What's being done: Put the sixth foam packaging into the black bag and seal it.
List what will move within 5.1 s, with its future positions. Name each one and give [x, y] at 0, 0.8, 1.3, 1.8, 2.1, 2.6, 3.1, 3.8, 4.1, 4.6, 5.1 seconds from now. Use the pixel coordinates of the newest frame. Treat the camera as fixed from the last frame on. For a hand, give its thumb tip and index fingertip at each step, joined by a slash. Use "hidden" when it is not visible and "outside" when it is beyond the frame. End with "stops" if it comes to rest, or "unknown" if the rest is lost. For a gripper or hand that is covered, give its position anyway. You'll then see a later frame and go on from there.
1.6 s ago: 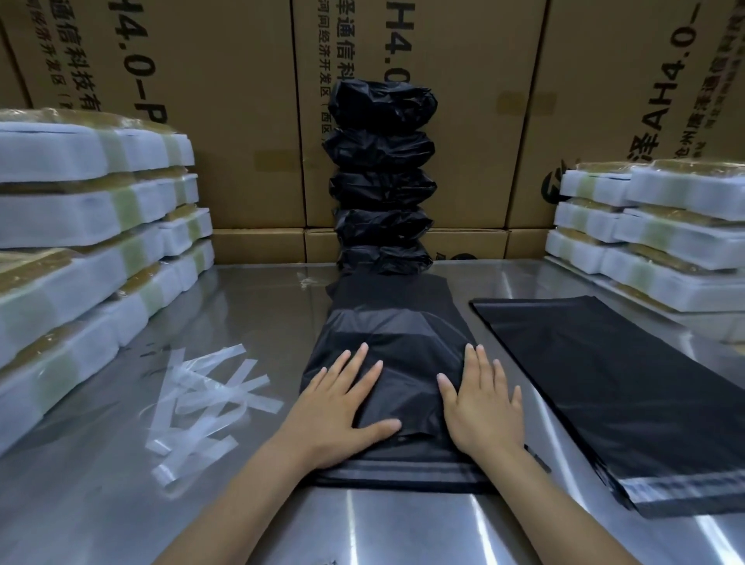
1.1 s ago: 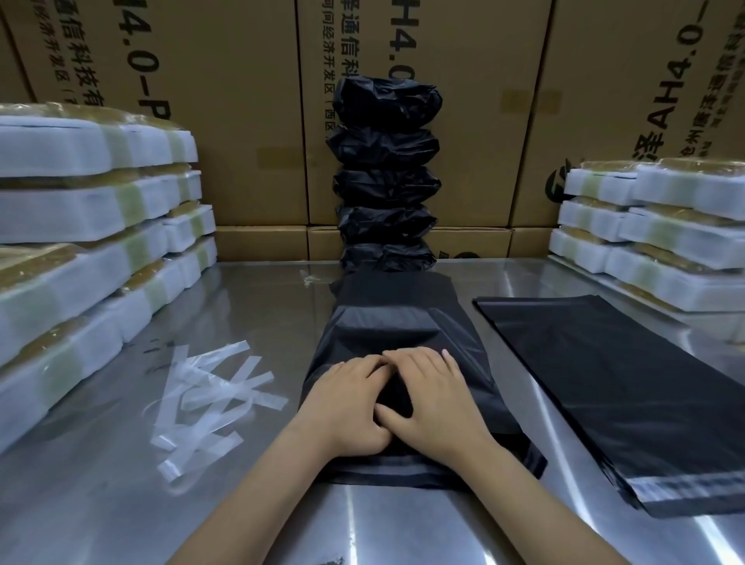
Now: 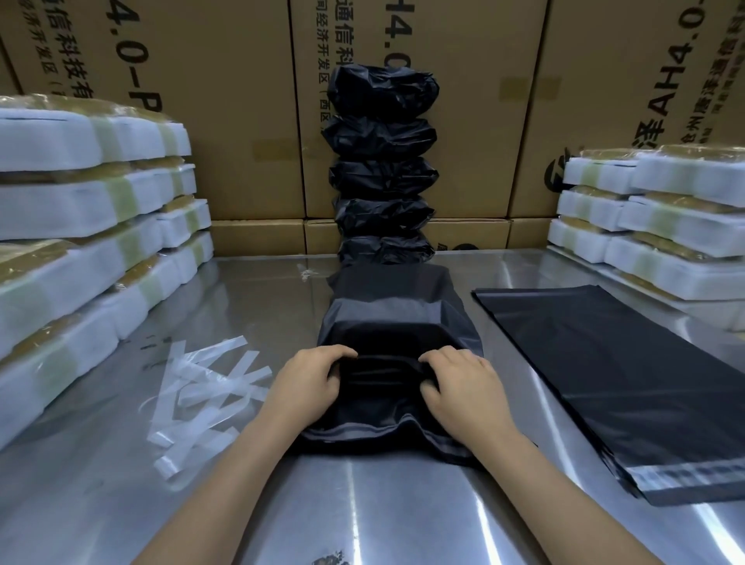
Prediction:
filled black mailer bag: [390, 352] [396, 347] [404, 341] [401, 338] [400, 339] [399, 335] [398, 337] [398, 337] [400, 336] [400, 338] [400, 332]
left hand: [330, 366]/[358, 347] [315, 371]/[347, 343] [311, 369]/[343, 341] [299, 373]/[340, 341] [307, 375]/[339, 347] [396, 365]/[397, 347] [381, 373]/[350, 344] [316, 366]/[331, 342] [308, 370]/[333, 347] [319, 391]/[331, 360] [405, 376]/[398, 344]
right hand: [427, 372]/[418, 347] [503, 377]/[470, 352] [512, 376]/[482, 344] [515, 378]/[477, 347] [497, 384]/[478, 349] [403, 370]/[405, 343] [438, 353]/[460, 356] [502, 375]/[483, 351] [506, 380]/[486, 349] [508, 383]/[486, 352] [416, 361]/[409, 336]

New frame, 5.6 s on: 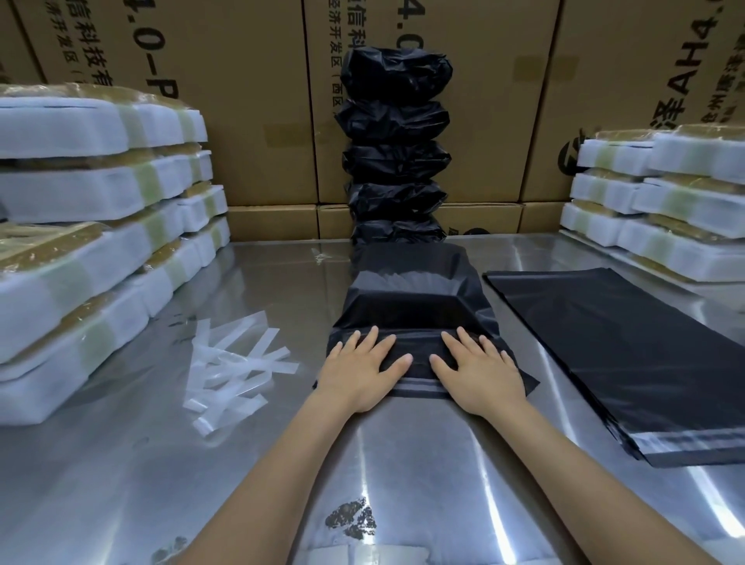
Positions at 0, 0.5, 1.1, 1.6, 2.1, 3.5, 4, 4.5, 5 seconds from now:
filled black mailer bag: [414, 312] [414, 318] [417, 321] [418, 320] [418, 323] [437, 325] [444, 326] [466, 316] [466, 316]
adhesive liner strip: [419, 386] [419, 386] [419, 386] [444, 389] [448, 389] [541, 383] [636, 373] [515, 323] [383, 300]
left hand: [405, 355]/[392, 331] [370, 343]/[344, 323] [346, 369]/[319, 340] [338, 376]/[327, 330] [333, 373]/[329, 335] [325, 387]/[334, 347] [326, 392]/[336, 349] [419, 346]/[412, 293] [363, 294]/[368, 293]
right hand: [432, 352]/[443, 326] [451, 352]/[471, 332] [371, 361]/[365, 361] [327, 364]/[346, 360] [348, 350]/[343, 364] [537, 334]/[541, 335] [667, 343]/[685, 384] [500, 290]/[515, 329] [436, 286]/[385, 312]

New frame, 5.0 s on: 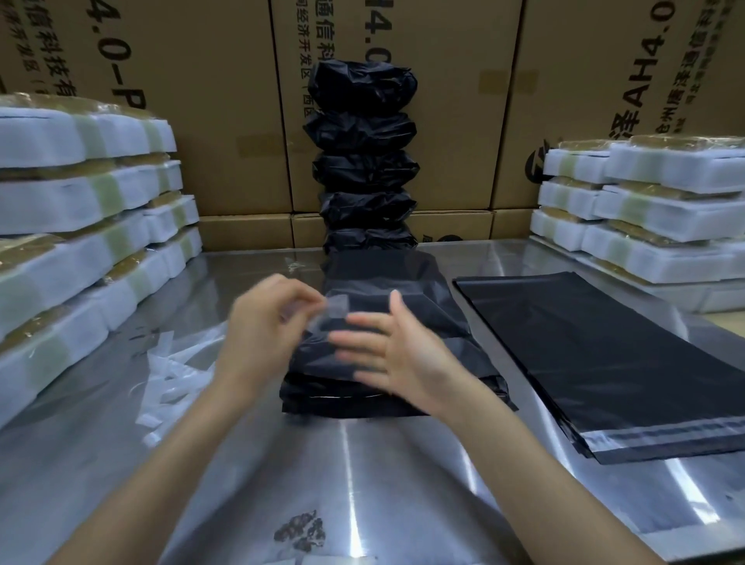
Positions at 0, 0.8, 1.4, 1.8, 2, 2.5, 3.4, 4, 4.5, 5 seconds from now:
filled black mailer bag: [384, 305] [378, 325] [373, 325] [373, 324] [375, 318] [380, 337] [364, 320] [386, 334] stops
left hand: [318, 303]/[323, 302] [302, 342]/[320, 334] [285, 355]/[318, 319] [278, 356]/[320, 325] [274, 359]/[290, 357] [283, 314]/[307, 370] [279, 287]/[275, 290] [305, 289]/[297, 310] [324, 322]/[323, 332] [335, 329]/[338, 342]
right hand: [391, 294]/[341, 321] [493, 351]/[453, 321] [475, 365]/[438, 339] [454, 358]/[428, 342] [457, 364]/[445, 341] [492, 326]/[483, 347] [515, 293]/[527, 283] [483, 283]/[486, 303] [446, 324]/[467, 334] [449, 325]/[453, 335]

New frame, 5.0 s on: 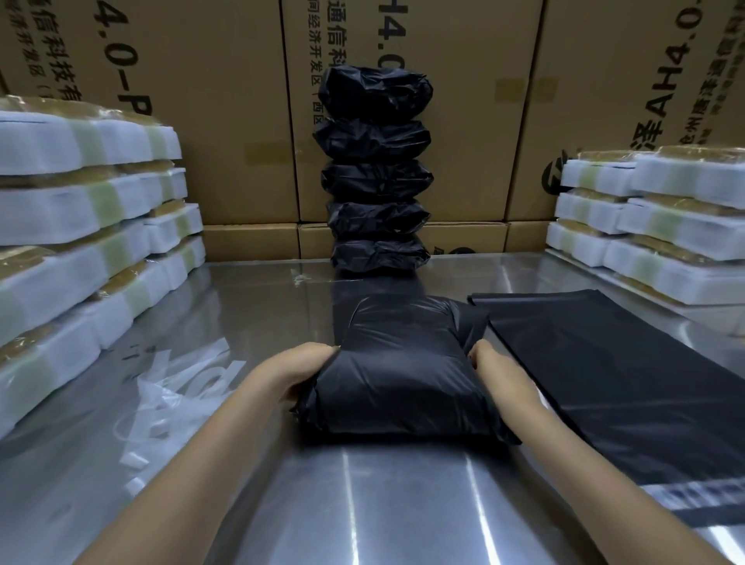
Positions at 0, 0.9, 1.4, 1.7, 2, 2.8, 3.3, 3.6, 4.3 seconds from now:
filled black mailer bag: [402, 367] [401, 374] [405, 372] [415, 373] [422, 345] [503, 232] [476, 252] [471, 250] [470, 247]
left hand: [345, 353]/[349, 368] [362, 291]/[362, 294] [373, 295]/[392, 303] [389, 287]/[399, 298] [386, 269]/[384, 283] [358, 293]/[380, 290] [368, 289]/[387, 287] [371, 289]/[388, 286] [374, 285]/[386, 284]
right hand: [471, 350]/[475, 361] [438, 295]/[441, 292] [433, 298]/[428, 312] [440, 294]/[431, 298] [435, 282]/[431, 287] [491, 261]/[509, 212] [483, 259]/[486, 227] [459, 252]/[480, 229] [427, 267]/[453, 256]

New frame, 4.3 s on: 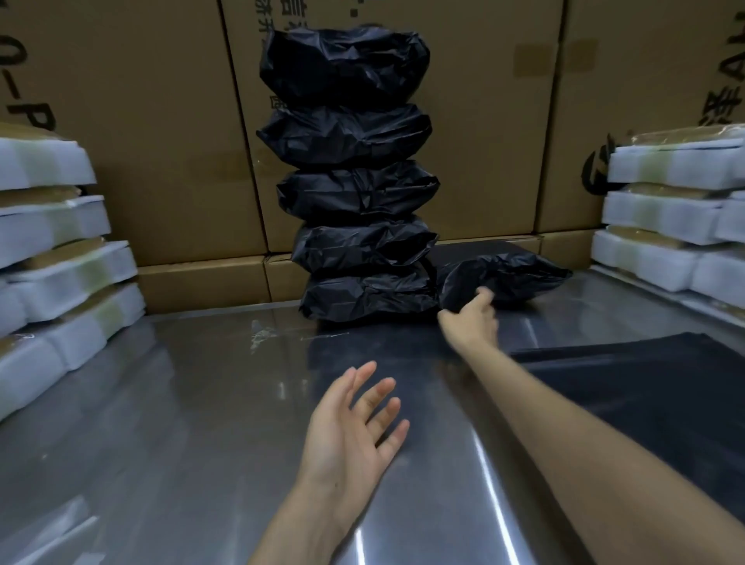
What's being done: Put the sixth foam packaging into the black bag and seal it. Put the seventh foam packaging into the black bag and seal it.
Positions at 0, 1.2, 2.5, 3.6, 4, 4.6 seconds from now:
black mailer bag: [663, 408] hidden outside outside stops
white foam package with wooden frame: outside outside outside outside outside [381, 483]
left hand: [357, 369]/[380, 361] outside outside/[245, 551] outside outside unknown
right hand: [445, 312]/[481, 291] [450, 523]/[431, 516] [661, 522]/outside outside outside unknown

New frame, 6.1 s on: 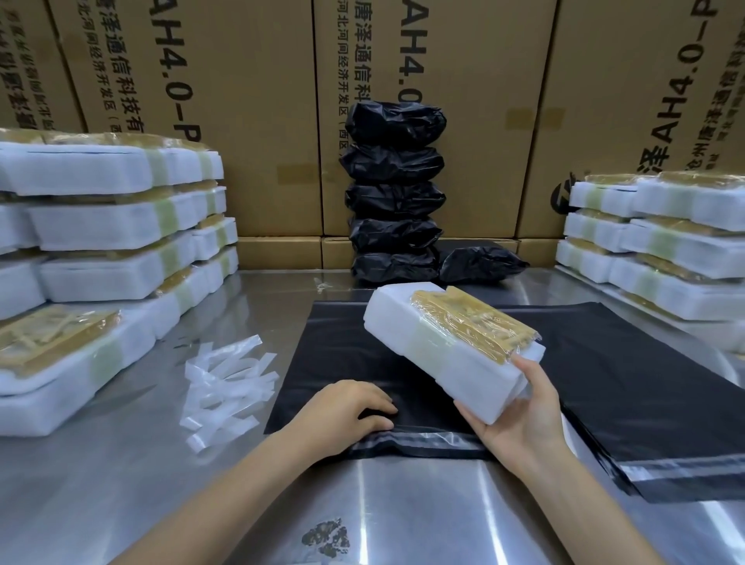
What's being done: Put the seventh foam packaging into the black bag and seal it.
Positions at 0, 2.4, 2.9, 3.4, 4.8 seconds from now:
black mailer bag: [361, 367] hidden hidden [292, 346] hidden
white foam package with wooden frame: [454, 344] hidden hidden [454, 387] hidden

